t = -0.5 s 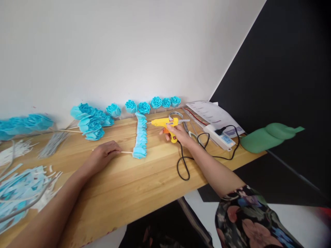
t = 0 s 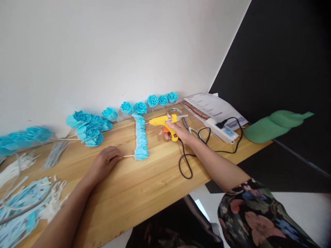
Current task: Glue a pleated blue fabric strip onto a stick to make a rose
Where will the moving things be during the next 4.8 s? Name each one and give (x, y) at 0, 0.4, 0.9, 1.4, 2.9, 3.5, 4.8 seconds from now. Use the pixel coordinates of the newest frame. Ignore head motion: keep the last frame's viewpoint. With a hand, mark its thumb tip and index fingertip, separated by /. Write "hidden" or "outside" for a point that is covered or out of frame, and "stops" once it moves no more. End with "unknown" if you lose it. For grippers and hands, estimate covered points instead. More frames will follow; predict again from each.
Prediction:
yellow hot glue gun: (165, 121) (165, 121) (160, 119) (159, 128) (157, 134) (159, 132) (161, 126)
right hand: (166, 122)/(161, 134) (166, 121)/(160, 133) (160, 125)/(157, 129) (159, 137)/(158, 141) (157, 143)/(160, 144) (159, 140)/(162, 143) (159, 133)/(159, 138)

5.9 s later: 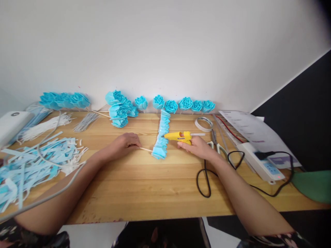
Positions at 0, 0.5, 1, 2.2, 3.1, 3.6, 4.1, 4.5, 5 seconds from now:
yellow hot glue gun: (180, 136) (185, 133) (183, 137) (186, 135) (195, 125) (194, 126) (188, 132) (185, 134) (182, 137)
right hand: (179, 143)/(179, 147) (183, 140)/(184, 147) (182, 143)/(184, 148) (183, 143)/(184, 148) (190, 130)/(190, 138) (186, 133)/(187, 134) (182, 139)/(181, 139) (181, 143)/(180, 141) (179, 145)/(179, 144)

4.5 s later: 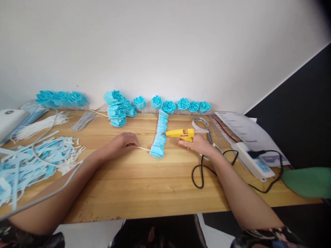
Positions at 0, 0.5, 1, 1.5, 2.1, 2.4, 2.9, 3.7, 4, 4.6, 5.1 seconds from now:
left hand: (139, 145)/(138, 149) (139, 145)/(138, 149) (139, 143)/(143, 145) (139, 143)/(143, 145) (137, 143)/(142, 145) (137, 141)/(141, 142) (137, 141)/(138, 145) stops

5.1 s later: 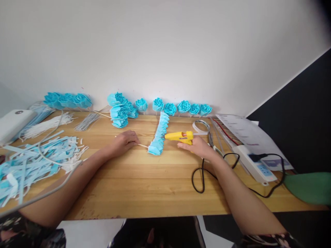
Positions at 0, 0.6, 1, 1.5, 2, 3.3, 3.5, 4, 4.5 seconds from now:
yellow hot glue gun: (182, 137) (176, 141) (177, 141) (180, 139) (176, 142) (176, 142) (177, 141) (178, 140) (183, 136)

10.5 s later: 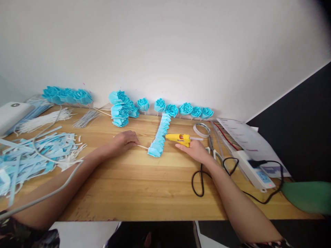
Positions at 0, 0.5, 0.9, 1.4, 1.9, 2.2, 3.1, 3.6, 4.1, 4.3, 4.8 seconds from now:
yellow hot glue gun: (180, 138) (182, 136) (182, 134) (183, 134) (183, 134) (183, 135) (183, 135) (182, 138) (178, 143) (176, 145) (179, 141)
pleated blue fabric strip on a stick: (159, 140) (160, 138) (162, 138) (161, 140) (158, 144) (159, 143) (160, 141) (157, 147) stops
right hand: (177, 145)/(178, 145) (177, 142)/(178, 143) (178, 140)/(179, 143) (178, 140)/(179, 143) (178, 140)/(179, 143) (179, 141)/(180, 144) (178, 141)/(179, 143) (178, 145)/(176, 145) (175, 151)/(174, 149) (173, 151)/(173, 150) (176, 148)/(175, 148)

